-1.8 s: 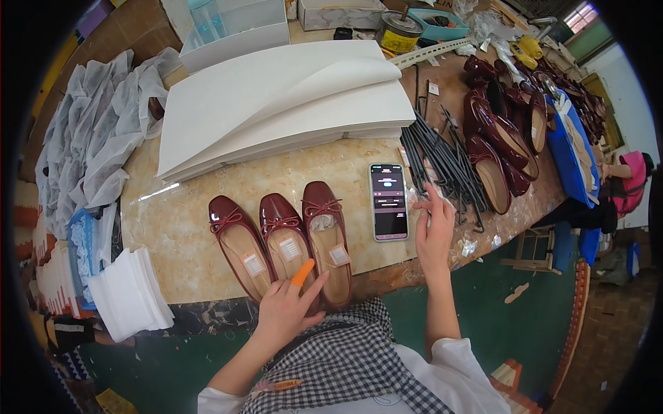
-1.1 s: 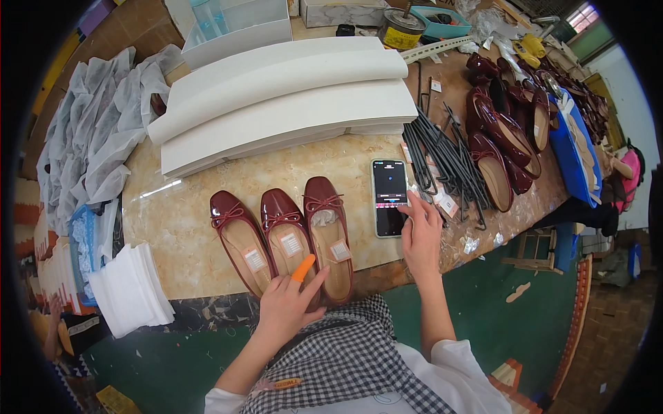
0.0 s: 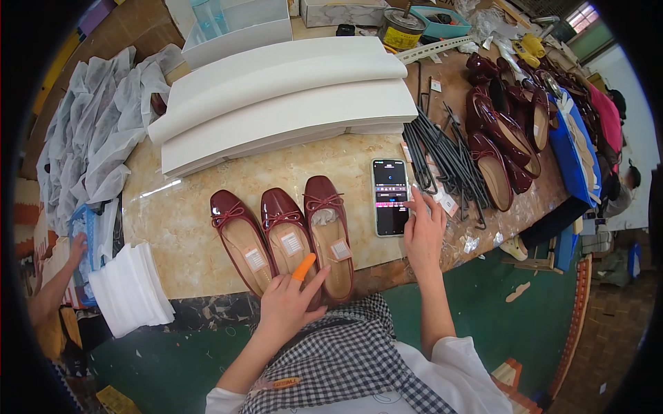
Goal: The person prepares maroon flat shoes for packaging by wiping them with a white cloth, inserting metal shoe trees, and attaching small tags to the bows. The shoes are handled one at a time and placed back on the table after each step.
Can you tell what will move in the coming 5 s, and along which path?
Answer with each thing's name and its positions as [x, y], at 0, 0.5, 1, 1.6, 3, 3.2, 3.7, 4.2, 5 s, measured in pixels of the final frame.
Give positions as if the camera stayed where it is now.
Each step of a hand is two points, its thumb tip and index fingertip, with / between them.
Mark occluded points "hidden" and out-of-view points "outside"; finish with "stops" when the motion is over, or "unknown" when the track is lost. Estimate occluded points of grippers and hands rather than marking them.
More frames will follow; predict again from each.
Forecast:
white tissue paper sheet: [280, 81] [280, 81] [280, 81] [290, 85] [291, 89] [289, 89] [289, 90] [289, 90] [308, 323]
left hand: [321, 309]/[329, 268] [321, 308]/[329, 266] [253, 175]/[254, 134] [254, 97]/[238, 78] [252, 97]/[236, 78] [252, 97]/[236, 78] [252, 97]/[236, 78] [253, 96]/[238, 79] [284, 298]/[287, 292]
right hand: [414, 218]/[417, 189] [416, 217]/[419, 189] [432, 229]/[434, 208] [426, 229]/[429, 208] [417, 221]/[420, 193] [418, 220]/[421, 194] [419, 222]/[421, 195] [420, 222]/[422, 196] [294, 294]/[278, 259]

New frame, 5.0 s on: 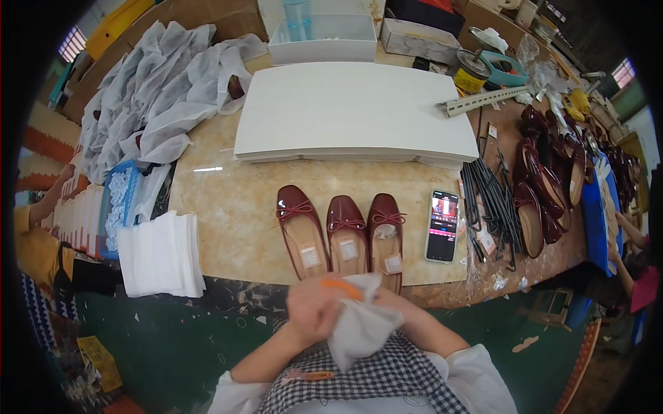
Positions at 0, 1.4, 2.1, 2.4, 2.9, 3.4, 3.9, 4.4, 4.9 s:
maroon flat shoe with bow: [347, 241] [337, 238] [332, 231] stops
white tissue paper sheet: [360, 321] [334, 222] stops
white tissue paper sheet: [352, 109] [352, 109] [352, 109] [342, 107] [342, 287] [299, 236] [289, 224] [300, 202] [311, 196]
left hand: [343, 294]/[345, 290] [375, 298]/[364, 280] [337, 214]/[362, 189] [357, 108]/[349, 89] [317, 267]/[311, 255] [348, 277]/[329, 259] [337, 279]/[316, 254] [266, 231]/[312, 228] [272, 228]/[325, 229]
right hand: [345, 294]/[337, 261] [334, 225]/[336, 191] [364, 261]/[345, 239] [407, 250]/[405, 222] [340, 277]/[333, 250] [306, 235]/[298, 227] [294, 216]/[287, 186] [471, 226]/[470, 217] [478, 201]/[484, 204]

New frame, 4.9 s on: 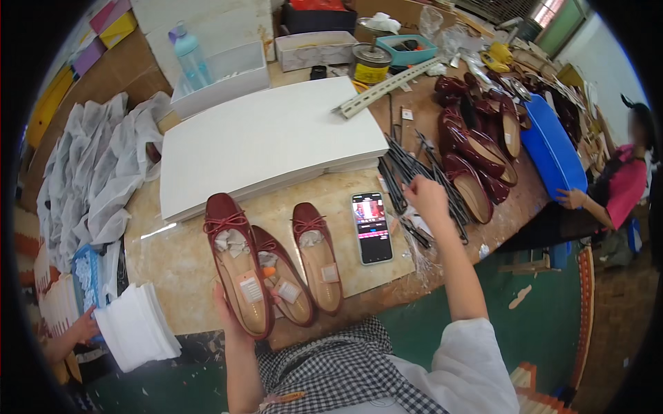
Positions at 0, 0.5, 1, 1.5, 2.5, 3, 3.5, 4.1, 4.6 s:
maroon flat shoe with bow: [237, 265] [231, 256] [231, 264] [196, 281] [192, 300] stops
maroon flat shoe with bow: [283, 279] [283, 279] [283, 279] [283, 279] [240, 261] [247, 269] [223, 290] stops
maroon flat shoe with bow: [317, 258] [317, 258] [317, 258] [317, 258] [317, 258] [317, 258] [317, 258] [251, 256] [238, 263]
white tissue paper sheet: [267, 260] [267, 260] [267, 260] [267, 260] [227, 244] [229, 244] hidden hidden hidden
white tissue paper sheet: [231, 242] [230, 235] [223, 246] [195, 277] hidden hidden hidden hidden hidden
dark shoe tree rod: [406, 188] [249, 257] [237, 261] [198, 297] [186, 313] stops
dark shoe tree rod: hidden hidden hidden hidden [261, 256] [255, 260] [217, 298] stops
dark shoe tree rod: hidden hidden hidden hidden hidden hidden hidden [295, 247] [250, 269]
left hand: [207, 281]/[255, 268] [204, 284]/[236, 257] [214, 300]/[237, 267] [213, 295]/[198, 283] [227, 284]/[239, 263] [236, 301]/[251, 274] [292, 281]/[272, 256] [240, 272]/[262, 254] [228, 290]/[240, 262]
right hand: [406, 189]/[413, 190] [282, 288]/[268, 267] [253, 282]/[243, 263] [395, 185]/[396, 183] [277, 283]/[262, 271] [256, 289]/[253, 268] [403, 181]/[407, 179] [331, 281]/[323, 257] [279, 301]/[268, 286]

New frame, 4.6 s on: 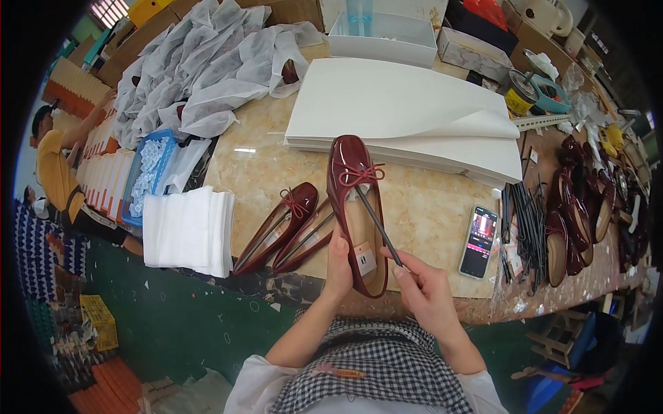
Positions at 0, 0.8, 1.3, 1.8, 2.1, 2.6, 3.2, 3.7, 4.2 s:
maroon flat shoe with bow: [277, 229] [271, 224] [195, 133] [198, 140] stops
maroon flat shoe with bow: [307, 239] [331, 221] [214, 126] [223, 127] stops
maroon flat shoe with bow: [358, 215] [344, 253] [231, 138] [239, 141] stops
maroon flat shoe with bow: [556, 248] [556, 248] [556, 248] [556, 248] [566, 251] [373, 236] [344, 238] stops
maroon flat shoe with bow: hidden hidden hidden [562, 194] [572, 202] [411, 189] [396, 223] [412, 205] [412, 205]
maroon flat shoe with bow: hidden hidden hidden [572, 223] [587, 230] [426, 184] [432, 231] stops
white tissue paper sheet: [402, 103] [402, 103] [402, 103] [402, 103] [402, 103] [402, 103] [402, 103] [414, 117] [431, 258]
dark shoe tree rod: [305, 240] [327, 221] hidden hidden hidden hidden hidden hidden hidden
dark shoe tree rod: [379, 228] [336, 258] hidden hidden hidden hidden hidden hidden hidden
left hand: [338, 237]/[354, 214] [322, 259]/[323, 230] [223, 136]/[222, 123] [398, 147]/[408, 133] [462, 229]/[479, 212] [369, 259]/[362, 235] [353, 190]/[336, 192] [421, 139]/[423, 115] [428, 305]/[429, 299]
right hand: [395, 272]/[387, 251] [444, 252]/[443, 232] [471, 268]/[470, 255] [557, 255]/[582, 235] [572, 251]/[581, 246] [408, 253]/[418, 238] [410, 270]/[417, 265] [450, 261]/[470, 226] [464, 243]/[449, 227]

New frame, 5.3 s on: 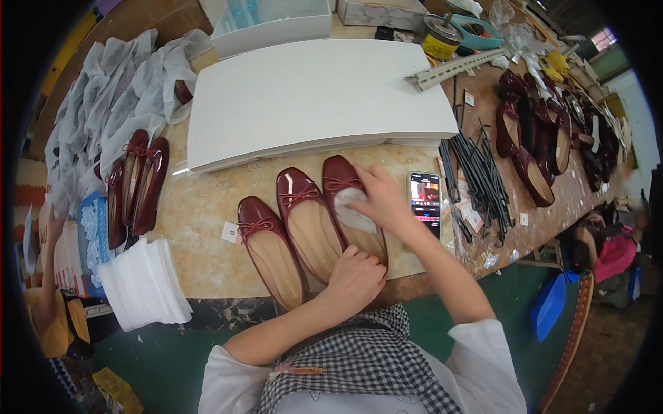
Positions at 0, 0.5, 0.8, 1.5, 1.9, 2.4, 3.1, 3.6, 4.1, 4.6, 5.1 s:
maroon flat shoe with bow: [271, 255] [271, 255] [271, 255] [271, 255] [271, 255] [271, 255] [271, 255] [268, 252] [271, 251] [271, 234] [268, 213]
white tissue paper sheet: [316, 96] [310, 96] [389, 197] [311, 234] [303, 209] stops
white tissue paper sheet: hidden hidden [311, 95] [311, 95] [311, 95] [301, 99] [307, 228] [268, 244] [258, 235] [260, 200] [274, 190]
dark shoe tree rod: hidden hidden hidden hidden hidden hidden hidden hidden hidden [491, 211] [301, 229]
left hand: [382, 280]/[373, 277] [292, 103]/[283, 80] [374, 311]/[373, 298] [353, 281]/[344, 283] [356, 281]/[342, 283] [302, 125]/[296, 112] [264, 258]/[261, 238] [324, 301]/[312, 297] [260, 277]/[256, 265] [238, 255]/[286, 238] [236, 246]/[262, 215]
right hand: [348, 200]/[349, 166] [366, 244]/[365, 212] [376, 231]/[356, 223] [320, 226]/[309, 214] [310, 205]/[305, 172] [365, 228]/[365, 188] [291, 258]/[274, 215] [267, 244]/[258, 224] [468, 200]/[469, 199] [490, 221]/[495, 214] [337, 275]/[327, 252]

